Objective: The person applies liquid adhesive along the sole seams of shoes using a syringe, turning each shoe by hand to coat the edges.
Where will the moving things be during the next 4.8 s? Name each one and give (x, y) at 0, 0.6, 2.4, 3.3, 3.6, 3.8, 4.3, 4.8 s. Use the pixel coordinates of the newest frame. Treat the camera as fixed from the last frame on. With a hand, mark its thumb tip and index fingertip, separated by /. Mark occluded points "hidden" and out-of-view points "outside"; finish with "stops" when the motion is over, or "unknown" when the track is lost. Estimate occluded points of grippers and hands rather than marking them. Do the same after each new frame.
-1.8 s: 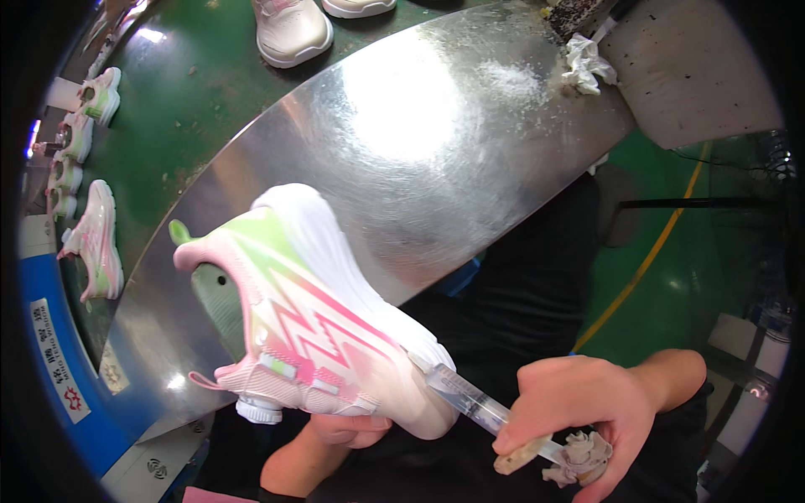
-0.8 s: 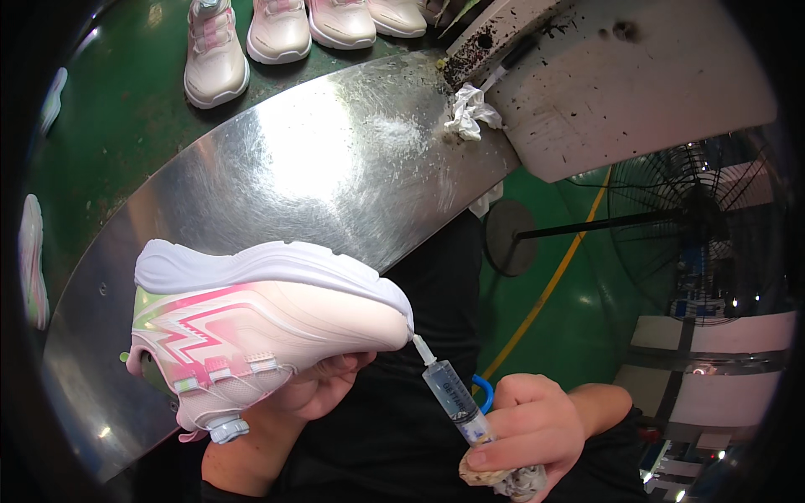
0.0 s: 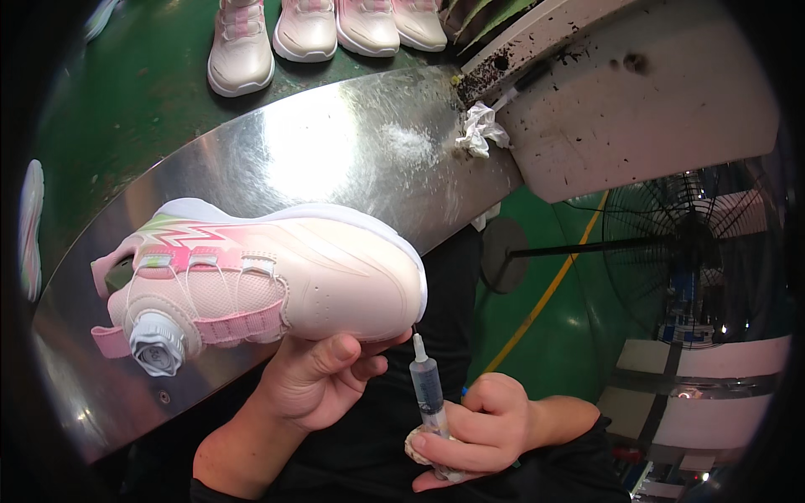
clear adhesive syringe with wrapped plunger: (431, 402) (414, 245) (389, 212) (437, 255) (307, 348) (259, 387) (213, 395) (231, 380)
pink and white sneaker: (258, 283) (209, 348) (199, 51) stops
pink and white sneaker: hidden hidden (91, 303) (150, 296) (64, 345) hidden hidden hidden
left hand: (334, 338)/(370, 295) (254, 458)/(268, 377) (76, 389)/(54, 346) (96, 263)/(142, 187) (111, 327)/(108, 223) (143, 366)/(110, 244) (166, 393)/(106, 277) (141, 375)/(104, 254)
right hand: (414, 475)/(411, 442) (386, 351)/(404, 270) (359, 285)/(381, 204) (514, 402)/(444, 252) (663, 407)/(421, 385) (688, 418)/(353, 451) (659, 475)/(248, 455) (636, 480)/(286, 443)

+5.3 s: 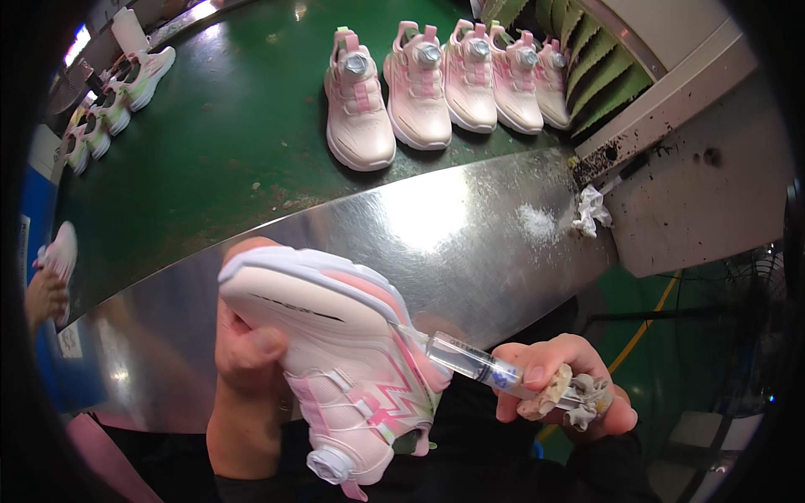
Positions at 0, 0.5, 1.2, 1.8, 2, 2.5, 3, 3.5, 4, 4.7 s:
clear adhesive syringe with wrapped plunger: (493, 372) (484, 401) (495, 407) (477, 394) (466, 388) (457, 398) (464, 435) (549, 464) (556, 441) (533, 439)
pink and white sneaker: (342, 358) (322, 350) (320, 337) (326, 351) (291, 361) (317, 388) (348, 382) (403, 387) (415, 370) (426, 340)
left hand: (284, 341)/(285, 253) (215, 296)/(254, 250) (232, 246)/(271, 229) (265, 384)/(236, 333) (214, 379)/(201, 328) (281, 461)/(243, 403) (363, 482)/(371, 423) (447, 443)/(451, 380) (478, 405)/(476, 338) (485, 389)/(500, 351)
right hand: (648, 426)/(524, 377) (607, 451)/(507, 413) (589, 456)/(516, 420) (553, 463)/(493, 410) (527, 468)/(480, 404) (514, 481)/(470, 417) outside/(488, 457) outside/(568, 485) outside/(569, 473) (512, 490)/(519, 461)

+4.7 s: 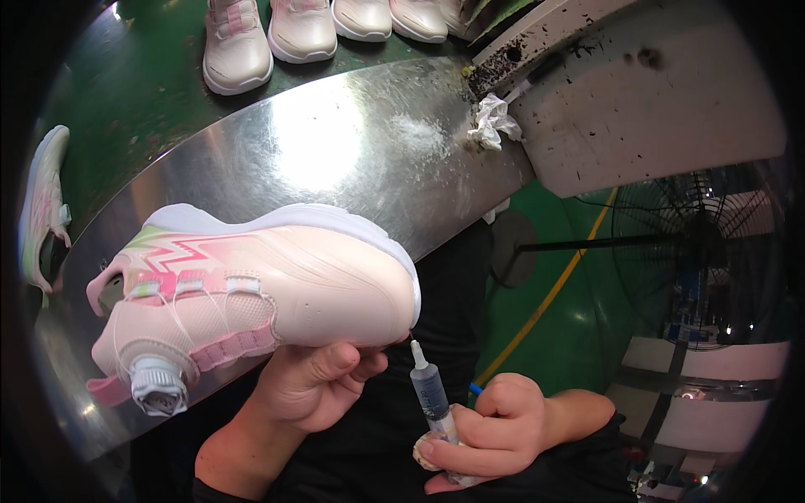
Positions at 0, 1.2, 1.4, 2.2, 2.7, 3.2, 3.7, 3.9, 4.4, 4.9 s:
clear adhesive syringe with wrapped plunger: (436, 410) (377, 187) (374, 180) (371, 180) (428, 188) (433, 236) (214, 446) (191, 437) (163, 427) (228, 378)
pink and white sneaker: (252, 292) (170, 93) (185, 57) stops
pink and white sneaker: (45, 211) (45, 211) (45, 211) hidden (146, 261) (155, 302) (159, 367) (164, 374) (163, 375) (154, 350)
left hand: (343, 352)/(359, 297) (156, 186)/(175, 162) (111, 177)/(110, 149) unknown
right hand: (428, 473)/(417, 445) (350, 267)/(368, 194) (351, 264)/(370, 192) (345, 259)/(363, 194) (396, 260)/(422, 193) (486, 361)/(443, 239) unknown

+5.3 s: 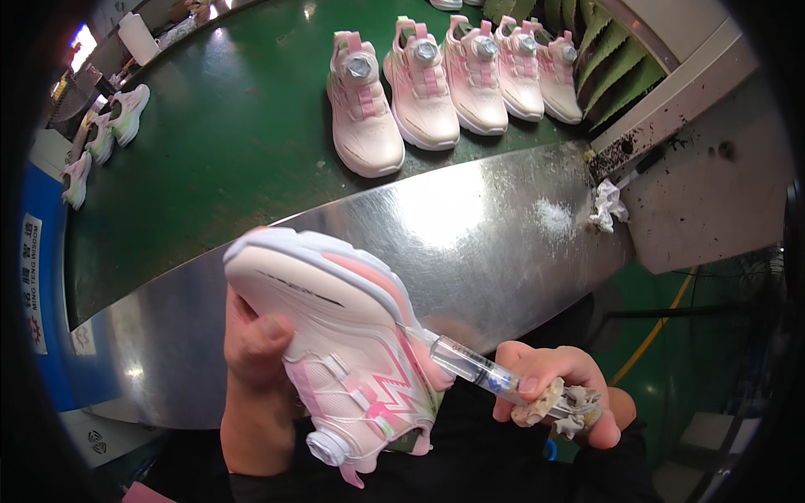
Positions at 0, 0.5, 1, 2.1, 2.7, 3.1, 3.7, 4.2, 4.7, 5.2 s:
clear adhesive syringe with wrapped plunger: (493, 377) (495, 408) (494, 406) (458, 391) (459, 408) (492, 453) (566, 456) (558, 444) (532, 430) (530, 426)
pink and white sneaker: (342, 346) (346, 332) (352, 329) (272, 371) (335, 384) (361, 376) (428, 377) (437, 359) (438, 333) (436, 323)
left hand: (288, 327)/(316, 241) (243, 270)/(277, 241) (244, 239)/(296, 225) (214, 400)/(194, 367) (320, 474)/(312, 423) (377, 474)/(391, 416) (464, 422)/(470, 365) (484, 386)/(484, 322) (485, 375)/(502, 339) (485, 370)/(503, 336)
right hand: (627, 435)/(519, 393) (602, 466)/(516, 424) (585, 464)/(516, 421) (513, 470)/(468, 408) (505, 490)/(470, 432) outside/(516, 474) outside/(581, 485) outside/(561, 478) (514, 476)/(521, 461) (518, 468)/(521, 451)

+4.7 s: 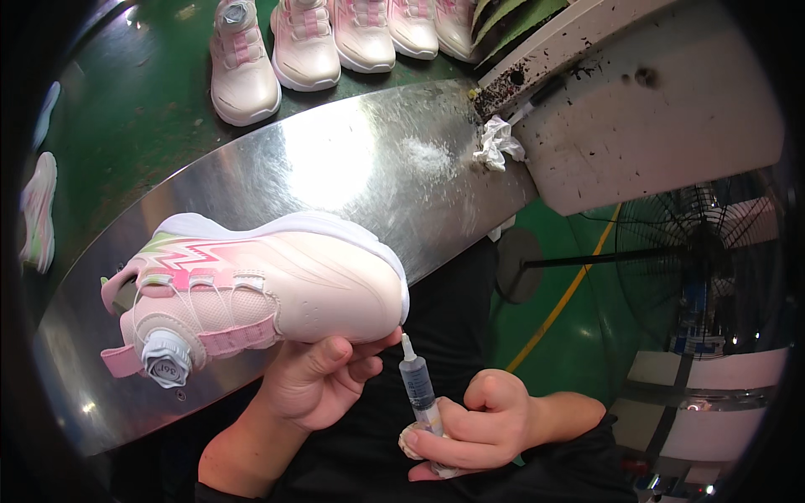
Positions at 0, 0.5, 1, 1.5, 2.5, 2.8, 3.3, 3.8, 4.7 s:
clear adhesive syringe with wrapped plunger: (423, 402) (418, 397) (458, 290) (386, 199) (385, 205) (387, 200) (450, 224) (430, 257) (245, 387)
pink and white sneaker: (254, 292) (259, 280) (248, 329) (179, 128) (210, 82) stops
pink and white sneaker: (38, 211) (38, 211) (38, 211) (38, 211) (60, 214) (123, 283) (149, 294) (176, 308) (133, 369)
left hand: (337, 341)/(360, 297) (337, 335)/(361, 293) (298, 424)/(312, 357) (158, 207)/(176, 184) (52, 247)/(41, 229) (172, 381)/(92, 333) (105, 229)/(104, 239) (127, 268)/(143, 186) (187, 384)/(143, 264)
right hand: (416, 456)/(412, 441) (417, 447)/(410, 429) (421, 381)/(449, 319) (361, 275)/(381, 211) (356, 279)/(379, 217) (359, 280)/(380, 214) (433, 266)/(453, 198) (543, 393)/(440, 243) (655, 467)/(303, 450)

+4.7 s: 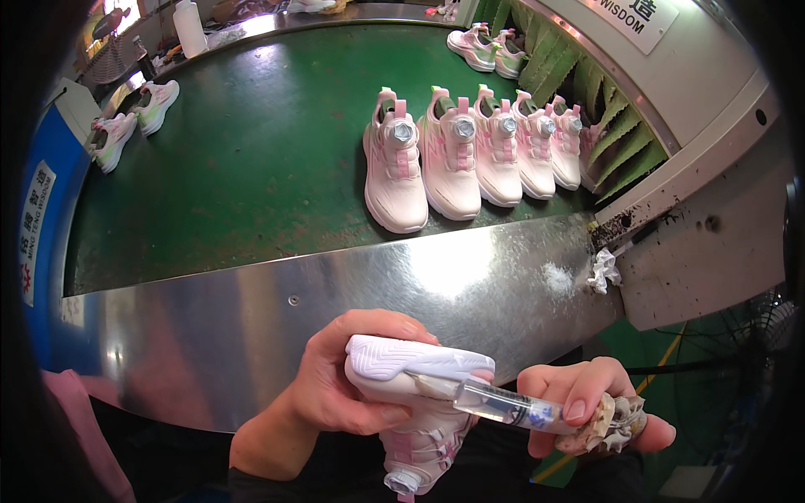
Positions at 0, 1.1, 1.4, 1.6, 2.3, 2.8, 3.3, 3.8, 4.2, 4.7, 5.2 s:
clear adhesive syringe with wrapped plunger: (522, 410) (510, 393) (509, 411) (506, 432) (508, 430) (493, 412) (478, 417) (486, 430) (518, 464) (568, 471) (555, 461)
pink and white sneaker: (421, 405) (429, 355) (407, 353) (383, 363) (370, 357) (320, 371) (307, 391) (362, 401) (408, 399) (513, 389) (543, 372)
left hand: (406, 418)/(409, 332) (356, 327)/(390, 276) (334, 290)/(373, 262) (305, 286)/(353, 268) (313, 265)/(348, 259) (292, 379)/(271, 326) (290, 439)/(247, 382) (352, 488)/(347, 440) (403, 480)/(408, 427) (481, 442)/(486, 390) (497, 414)/(501, 363)
right hand: (676, 426)/(575, 420) (600, 457)/(526, 403) (586, 463)/(519, 424) (589, 481)/(525, 442) (576, 479)/(525, 441) (542, 477)/(506, 427) (517, 486)/(487, 431) (523, 502)/(496, 451) outside/(535, 478) outside/(584, 488) outside/(561, 479)

